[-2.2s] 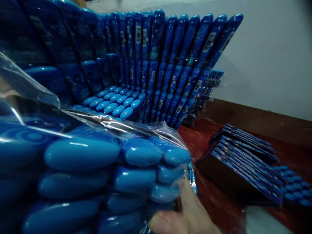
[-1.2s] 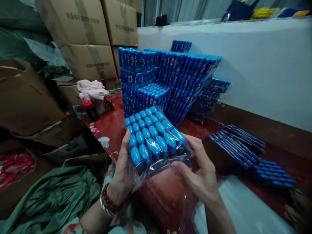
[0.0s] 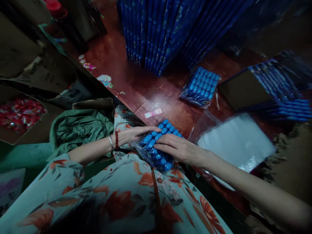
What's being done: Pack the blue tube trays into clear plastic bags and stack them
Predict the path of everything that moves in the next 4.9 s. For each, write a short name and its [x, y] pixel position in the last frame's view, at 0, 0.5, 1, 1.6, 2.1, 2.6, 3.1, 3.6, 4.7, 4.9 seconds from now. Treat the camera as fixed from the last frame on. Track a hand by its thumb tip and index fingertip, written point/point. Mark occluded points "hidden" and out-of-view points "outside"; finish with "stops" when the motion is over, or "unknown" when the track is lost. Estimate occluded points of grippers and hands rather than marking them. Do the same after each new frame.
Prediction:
bagged pack of blue tubes: [161, 144] [162, 144] [163, 138] [163, 134] [163, 136] [162, 135] [164, 133] [162, 108] stops
left hand: [158, 127]/[162, 121] [163, 130]/[167, 133] [163, 127]/[165, 123] [161, 126]/[163, 121] [158, 126]/[160, 120] [159, 126]/[162, 119] [159, 129]/[161, 123] [155, 105]/[152, 98] [154, 125]/[157, 113] [156, 124]/[157, 113]
right hand: [164, 150]/[154, 147] [166, 146]/[157, 147] [159, 153]/[155, 145] [157, 149]/[152, 146] [161, 142]/[152, 144] [159, 144]/[153, 145] [161, 146]/[156, 149] [164, 128]/[164, 116] [161, 125]/[160, 114] [162, 125]/[160, 114]

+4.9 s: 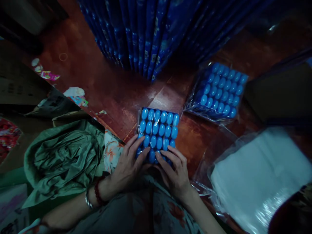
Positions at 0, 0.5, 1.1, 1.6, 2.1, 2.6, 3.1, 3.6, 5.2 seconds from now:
left hand: [150, 163]/[151, 148] [152, 163]/[156, 153] [150, 165]/[157, 154] [147, 164]/[154, 151] [149, 163]/[157, 151] [142, 166]/[146, 150] [138, 159]/[143, 149] [138, 159]/[142, 150] [146, 153]/[143, 136]
right hand: [159, 164]/[156, 154] [158, 163]/[155, 153] [158, 163]/[156, 154] [153, 166]/[153, 153] [151, 163]/[151, 151] [158, 170]/[155, 162] [152, 163]/[146, 155] [153, 164]/[147, 157] [153, 160]/[174, 137]

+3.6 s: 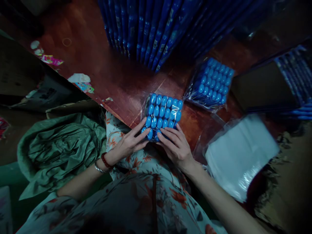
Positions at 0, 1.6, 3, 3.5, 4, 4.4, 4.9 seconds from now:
bagged pack of blue tubes: [162, 117] [163, 121] [162, 123] [162, 123] [155, 129] [160, 129] [157, 127]
left hand: [145, 141]/[152, 129] [155, 133]/[150, 120] unknown
right hand: [160, 143]/[157, 135] [160, 140]/[176, 121] [164, 147]/[181, 124] [175, 135]/[174, 120] [191, 136]/[177, 117] [165, 153]/[165, 145] [170, 149]/[168, 145]

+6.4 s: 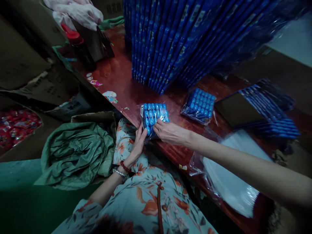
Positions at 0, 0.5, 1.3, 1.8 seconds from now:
right hand: [159, 132]/[156, 134] [158, 129]/[155, 127] [154, 136]/[154, 127] [154, 128]/[153, 120]

